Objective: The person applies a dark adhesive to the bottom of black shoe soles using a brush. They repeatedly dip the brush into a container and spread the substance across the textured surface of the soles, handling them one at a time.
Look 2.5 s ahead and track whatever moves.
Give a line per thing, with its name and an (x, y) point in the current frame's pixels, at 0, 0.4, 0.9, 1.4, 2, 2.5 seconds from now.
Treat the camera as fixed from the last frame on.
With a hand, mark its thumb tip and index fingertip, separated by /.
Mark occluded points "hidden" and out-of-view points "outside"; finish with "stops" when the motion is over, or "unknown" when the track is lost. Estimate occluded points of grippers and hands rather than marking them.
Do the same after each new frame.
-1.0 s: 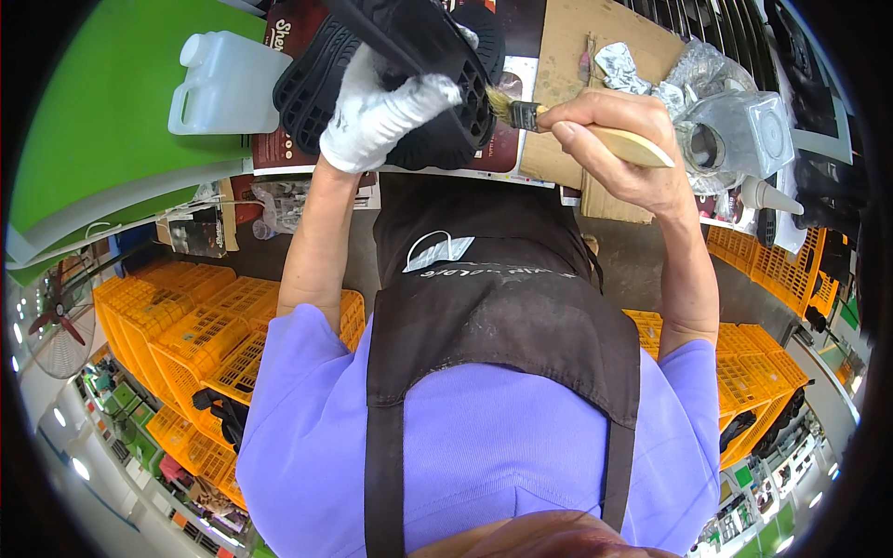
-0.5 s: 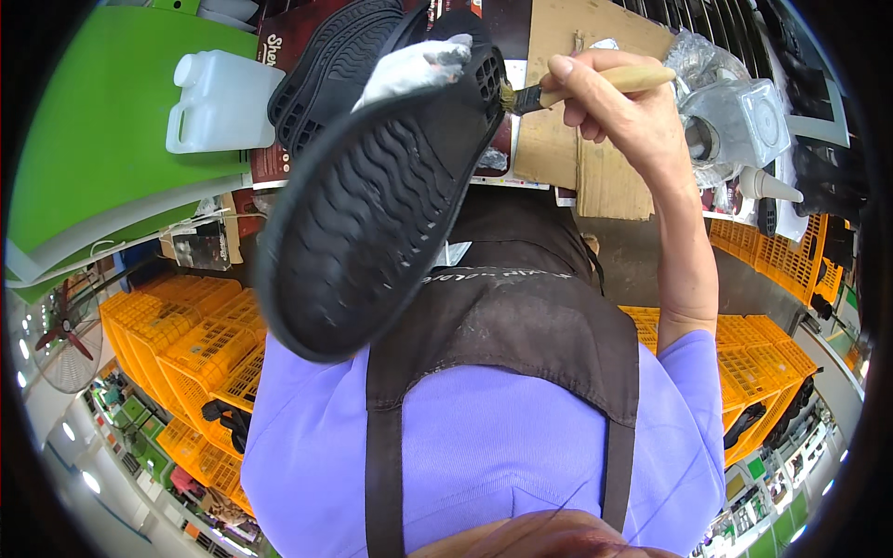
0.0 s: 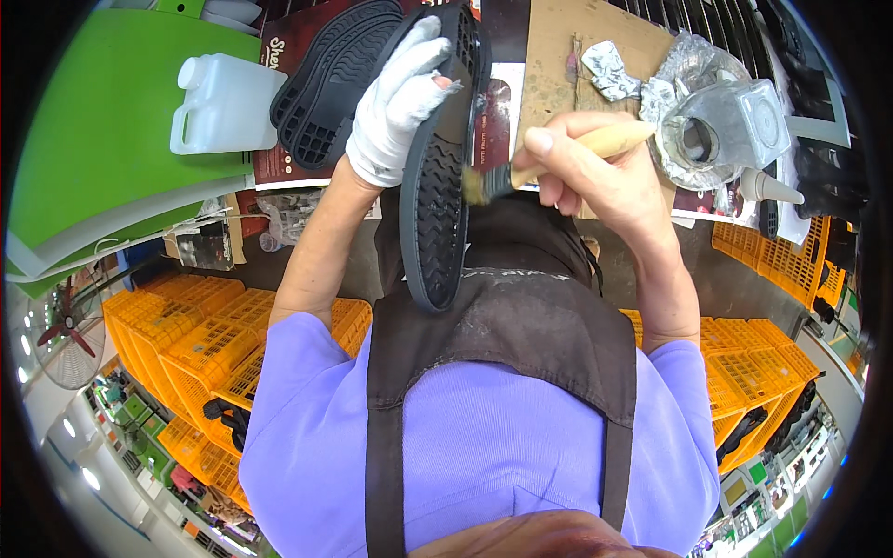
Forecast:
black shoe sole: (441, 151) (425, 61) hidden hidden hidden hidden
wooden-handled brush: (551, 159) (654, 134) (728, 157) (696, 159) (684, 146) (665, 145)
left hand: (443, 95)/(440, 71) (455, 108)/(459, 58) unknown
right hand: (535, 128)/(529, 160) (692, 117)/(666, 125) (757, 156)/(742, 158) (722, 153)/(704, 153) (703, 138)/(686, 138) (686, 137)/(667, 137)

